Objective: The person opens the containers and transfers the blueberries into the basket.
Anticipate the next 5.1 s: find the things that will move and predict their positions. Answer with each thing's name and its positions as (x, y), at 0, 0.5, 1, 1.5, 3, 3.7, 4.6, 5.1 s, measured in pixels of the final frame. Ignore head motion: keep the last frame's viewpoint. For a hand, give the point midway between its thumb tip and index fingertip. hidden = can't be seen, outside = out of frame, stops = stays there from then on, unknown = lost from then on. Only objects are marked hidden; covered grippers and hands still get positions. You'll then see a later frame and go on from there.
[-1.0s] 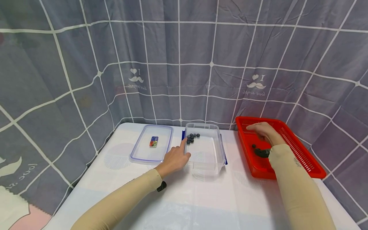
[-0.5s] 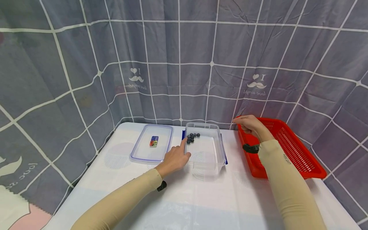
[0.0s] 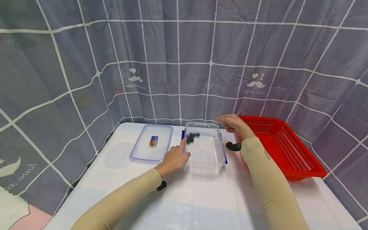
dark blueberry: (198, 135) (198, 135) (198, 135) (198, 135) (198, 136) (198, 136) (197, 133) (198, 127)
right hand: (215, 120) (200, 121) (196, 124) (196, 130) (197, 136) (196, 136) (196, 133) (197, 127)

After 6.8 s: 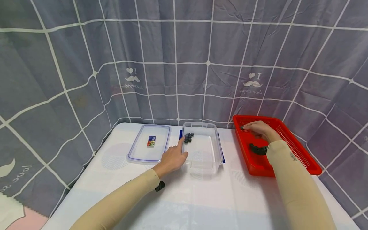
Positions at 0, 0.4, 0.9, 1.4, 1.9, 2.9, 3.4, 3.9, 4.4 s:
dark blueberry: (242, 128) (250, 137) (255, 143) (252, 149) stops
right hand: (242, 129) (253, 138) (260, 143) (249, 138) (235, 128) (210, 123) (196, 125) (190, 128) (190, 133)

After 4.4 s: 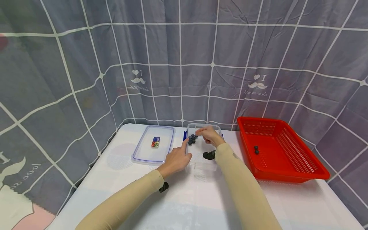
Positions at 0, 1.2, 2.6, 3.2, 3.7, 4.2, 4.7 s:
dark blueberry: (193, 141) (193, 141) (194, 141) (197, 137) (198, 128) (206, 122) (217, 120)
right hand: (194, 134) (194, 140) (195, 142) (196, 137) (197, 130) (205, 123) (217, 121)

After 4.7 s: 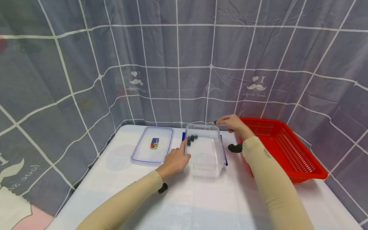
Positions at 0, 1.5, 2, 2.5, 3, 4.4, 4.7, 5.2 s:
dark blueberry: (215, 122) (251, 136) (257, 142) hidden hidden hidden hidden hidden
right hand: (215, 123) (252, 139) (262, 143) (253, 139) (231, 127) (194, 134) (191, 138) (189, 141)

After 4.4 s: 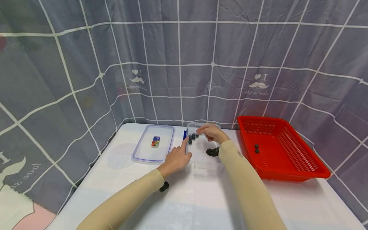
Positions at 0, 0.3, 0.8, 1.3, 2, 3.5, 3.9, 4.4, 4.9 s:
dark blueberry: (190, 142) (190, 142) (190, 142) (190, 142) (190, 142) (192, 138) (196, 132) (204, 126) (217, 121)
right hand: (195, 132) (193, 136) (191, 139) (191, 141) (190, 142) (191, 138) (195, 133) (203, 126) (217, 122)

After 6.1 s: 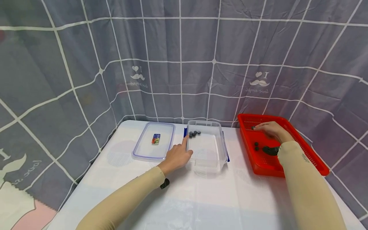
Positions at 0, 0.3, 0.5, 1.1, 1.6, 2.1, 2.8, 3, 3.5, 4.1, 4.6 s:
dark blueberry: (253, 128) (255, 132) (255, 146) stops
right hand: (253, 129) (255, 133) (256, 135) (244, 128) (229, 122) (212, 122) (198, 125) (197, 126) (198, 129) (198, 132) (198, 133)

